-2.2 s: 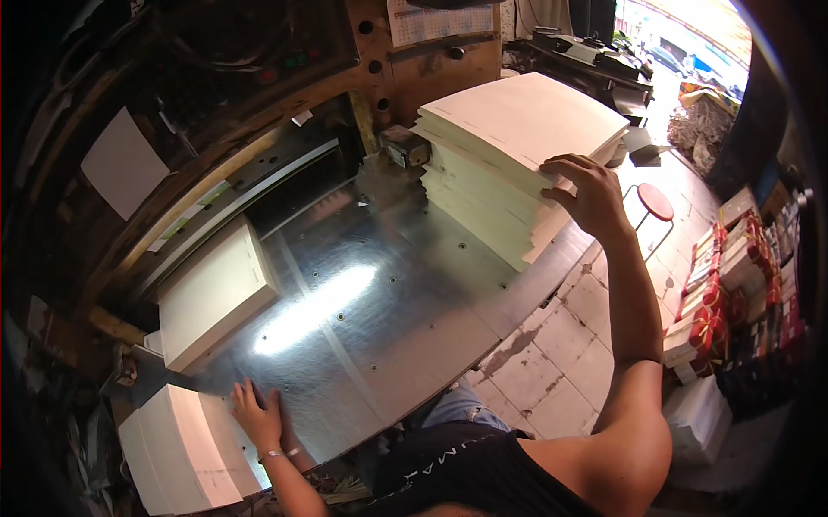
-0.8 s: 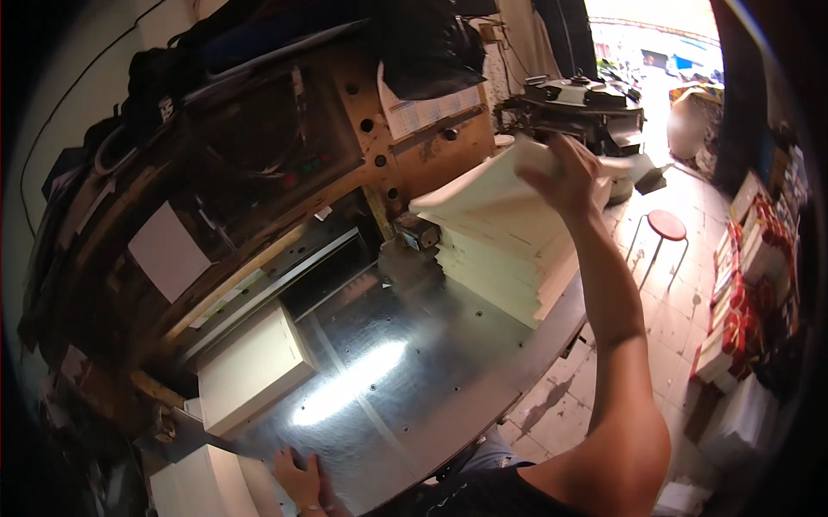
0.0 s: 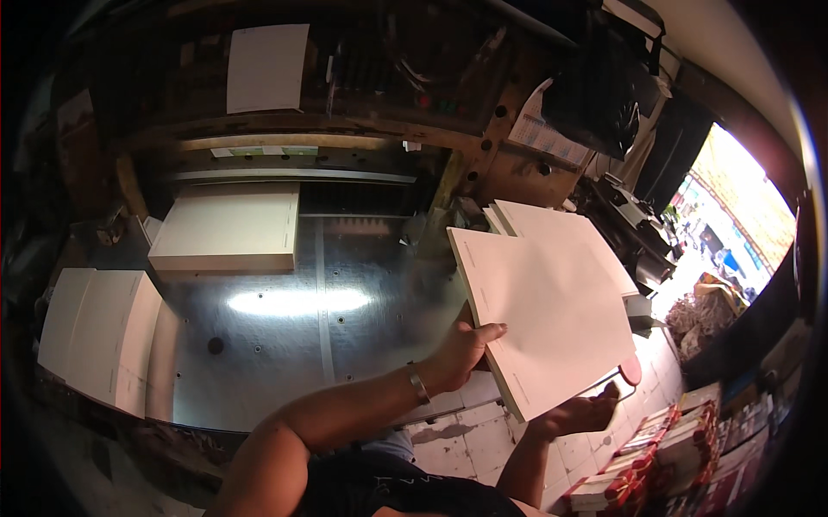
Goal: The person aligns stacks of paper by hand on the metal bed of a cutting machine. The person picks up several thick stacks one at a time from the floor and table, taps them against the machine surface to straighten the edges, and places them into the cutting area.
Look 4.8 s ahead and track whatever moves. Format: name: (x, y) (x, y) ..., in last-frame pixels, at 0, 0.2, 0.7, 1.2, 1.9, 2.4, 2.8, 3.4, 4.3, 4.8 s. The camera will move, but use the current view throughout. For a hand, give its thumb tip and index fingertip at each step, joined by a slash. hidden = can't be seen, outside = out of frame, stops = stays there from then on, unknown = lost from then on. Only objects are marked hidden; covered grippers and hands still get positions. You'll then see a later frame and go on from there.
thick bundle of cream paper sheets: (547, 310) (522, 322) (368, 383) (313, 374) (337, 384) (341, 340) (343, 371) (337, 373) (324, 370) (327, 366)
left hand: (503, 319)/(504, 302) (456, 333)/(462, 318) (270, 370)/(280, 350) (233, 372)/(246, 365) (226, 343)/(240, 343) (193, 334)/(190, 329) (242, 387)/(237, 377) (246, 342)/(240, 364) (226, 347)/(240, 348) (221, 349)/(220, 340)
right hand: (565, 407)/(606, 382) (607, 413)/(595, 370) (513, 403)/(460, 379) (402, 436)/(390, 358) (432, 351)/(421, 348) (464, 305)/(466, 304) (451, 329)/(444, 313) (426, 319)/(427, 322) (429, 334)/(424, 326) (407, 340)/(406, 326)

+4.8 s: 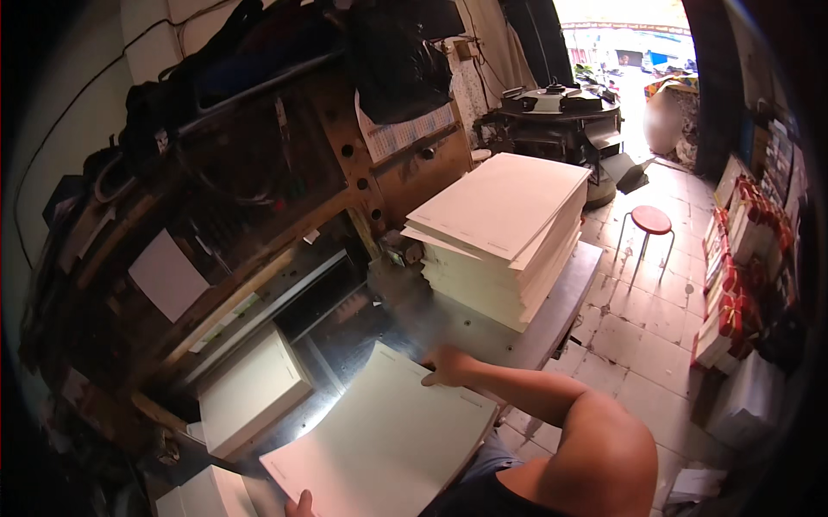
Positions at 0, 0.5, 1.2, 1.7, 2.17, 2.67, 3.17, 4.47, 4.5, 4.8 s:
thick bundle of cream paper sheets: (382, 442) (334, 417) (332, 416) (333, 419) (334, 413) (332, 420) (333, 427) (338, 406) (339, 406) (335, 412)
left hand: (299, 481)/(297, 475) outside/(244, 501) (273, 486)/(265, 475) (273, 488)/(250, 464) (274, 485)/(265, 475) (277, 486)/(265, 475) (282, 486)/(270, 476) (271, 488)/(261, 477) (270, 490)/(261, 479) (276, 493)/(272, 481)
right hand: (427, 378)/(421, 368) (445, 369)/(429, 347) (443, 354)/(436, 342) (429, 374)/(414, 345) (434, 372)/(423, 345) (421, 369)/(419, 350) (428, 379)/(423, 353) (407, 372)/(407, 350) (409, 373)/(409, 350) (419, 374)/(414, 350)

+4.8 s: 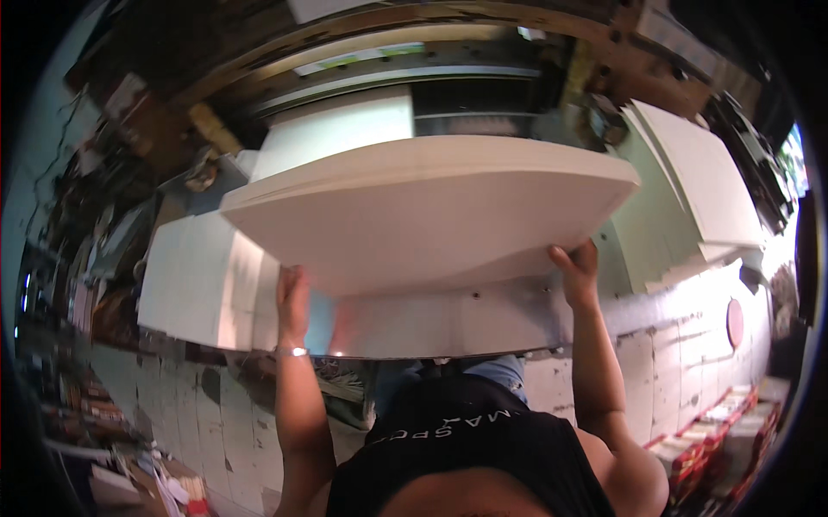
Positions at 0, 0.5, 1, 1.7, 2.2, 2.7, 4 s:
thick bundle of cream paper sheets: (433, 220) (428, 197) (425, 274) (413, 280) (402, 251) (414, 272) (360, 161)
left hand: (298, 270)/(301, 253) (322, 256)/(326, 245) (337, 283)/(330, 301) (342, 288)/(338, 300) (340, 280)/(337, 288) (294, 345)/(312, 338) (287, 264)/(292, 268)
right hand: (547, 248)/(556, 220) (557, 236)/(566, 219) (545, 259)/(552, 240) (453, 182)/(449, 172) (385, 182)/(396, 187) (382, 201)/(403, 198) (497, 81)/(482, 81)

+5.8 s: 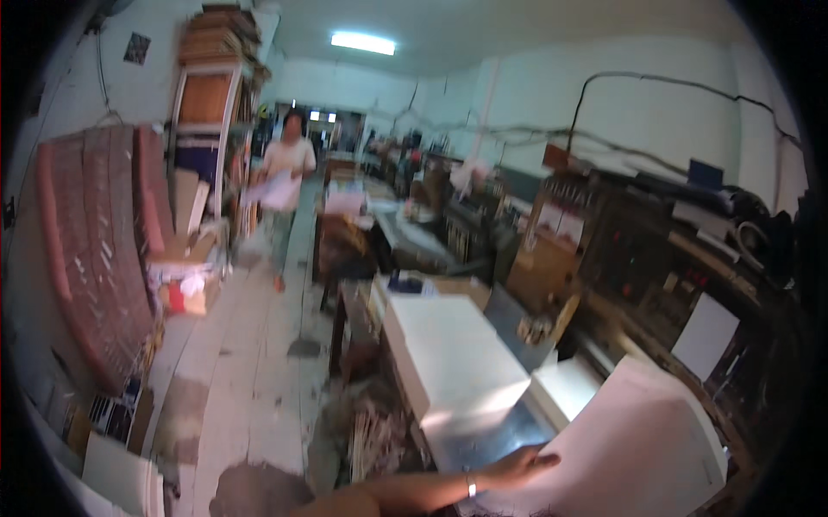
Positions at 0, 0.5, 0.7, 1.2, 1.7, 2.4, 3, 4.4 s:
left hand: (560, 453)/(559, 445) (545, 456)/(554, 422) (549, 451)/(561, 423) (555, 451)/(564, 429) (559, 453)/(570, 428) (554, 444)/(561, 415) (557, 461)/(563, 443) (559, 452)/(565, 429)
right hand: outside outside outside outside/(639, 516) outside outside outside outside

